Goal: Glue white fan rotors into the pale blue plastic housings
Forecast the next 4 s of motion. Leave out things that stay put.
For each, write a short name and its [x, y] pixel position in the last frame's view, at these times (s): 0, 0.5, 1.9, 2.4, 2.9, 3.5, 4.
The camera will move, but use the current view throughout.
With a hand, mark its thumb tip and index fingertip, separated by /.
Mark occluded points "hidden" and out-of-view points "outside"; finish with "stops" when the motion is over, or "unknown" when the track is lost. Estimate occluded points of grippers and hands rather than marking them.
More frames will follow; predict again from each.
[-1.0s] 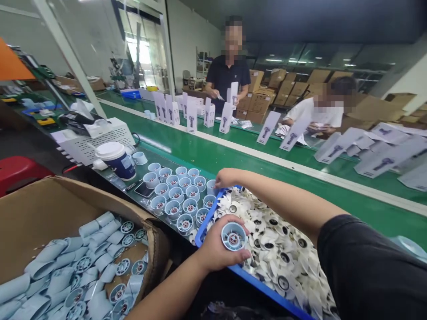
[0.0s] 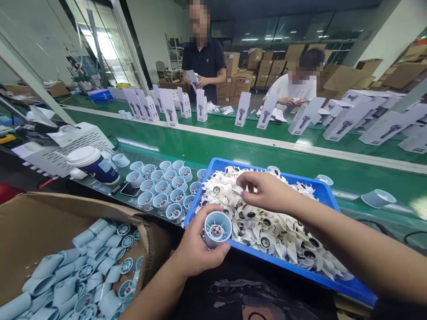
pale blue plastic housing: [218, 228] [247, 233] [258, 157] stops
pale blue plastic housing: [202, 174] [202, 174] [202, 174] [188, 140] [311, 245] [310, 252] [226, 219]
white fan rotor: [239, 189] [252, 231] hidden hidden hidden hidden hidden
left hand: [230, 244]/[223, 210] [256, 234]/[256, 219] [210, 165]/[206, 161] [202, 143]/[196, 135] [355, 282]/[336, 233] [324, 273]/[322, 233] [243, 234]/[234, 208]
right hand: [239, 194]/[237, 191] [257, 231]/[248, 229] unknown

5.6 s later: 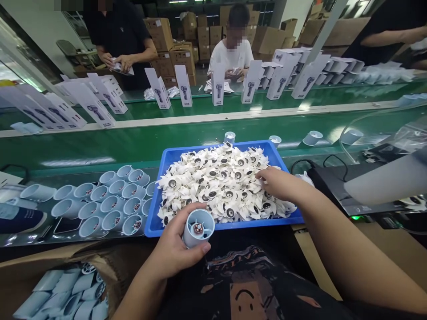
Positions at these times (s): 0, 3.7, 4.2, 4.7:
pale blue plastic housing: [199, 228] [197, 139] stops
pale blue plastic housing: hidden [285, 217] [213, 202] [205, 207]
white cylindrical glue dispenser: [390, 180] hidden hidden [380, 151]
left hand: [207, 243]/[202, 207] [301, 223]/[291, 209] [231, 212]/[215, 189] [218, 217]/[208, 191]

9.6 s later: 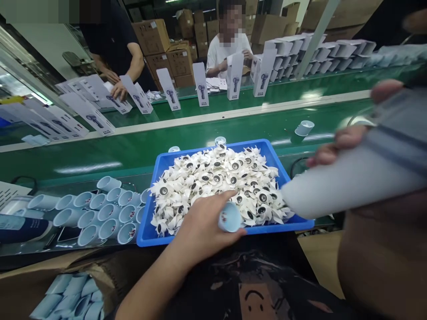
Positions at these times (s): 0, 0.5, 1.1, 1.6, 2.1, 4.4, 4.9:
pale blue plastic housing: [229, 217] [178, 209] [178, 213] [181, 237] [193, 238] [160, 157] [160, 157]
pale blue plastic housing: hidden hidden hidden hidden hidden [261, 237] [255, 226]
white cylindrical glue dispenser: hidden [325, 205] [325, 205] [325, 205] [325, 205] [389, 166] [388, 172]
white fan rotor: hidden hidden [244, 190] [229, 207] [200, 236] hidden hidden
left hand: [241, 229]/[237, 194] [200, 208]/[186, 193] [201, 211]/[188, 197] [202, 247]/[193, 218] [209, 233]/[203, 218] [287, 251]/[267, 225] [268, 243]/[256, 198]

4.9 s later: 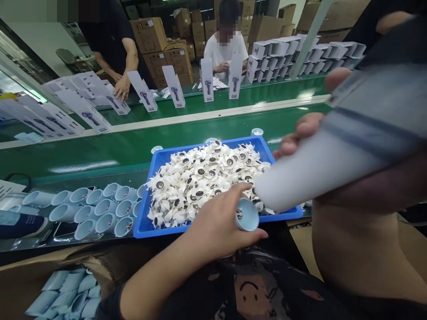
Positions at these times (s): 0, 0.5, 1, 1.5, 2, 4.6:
pale blue plastic housing: [246, 215] [183, 195] [179, 195] [189, 219] [197, 214] [166, 150]
white cylindrical glue dispenser: [359, 159] [364, 164] [364, 164] [364, 164] [364, 164] [367, 146]
white fan rotor: hidden hidden [220, 184] [218, 194] [196, 216] hidden
left hand: [258, 231]/[247, 189] [200, 195]/[181, 177] [195, 197]/[171, 178] [197, 227]/[190, 194] [203, 215]/[199, 199] unknown

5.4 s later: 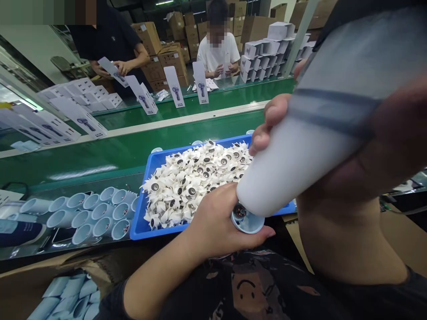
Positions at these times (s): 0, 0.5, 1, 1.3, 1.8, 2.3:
pale blue plastic housing: [248, 218] [216, 206] [168, 195] [167, 198] [166, 194] [189, 223]
white cylindrical glue dispenser: [320, 133] [344, 142] [342, 150] stops
white fan rotor: hidden hidden hidden hidden [210, 179] [208, 196]
left hand: [275, 228]/[253, 206] [229, 217]/[219, 182] [185, 194]/[172, 184] [183, 199]/[172, 185] [182, 196]/[163, 184] [195, 232]/[189, 205]

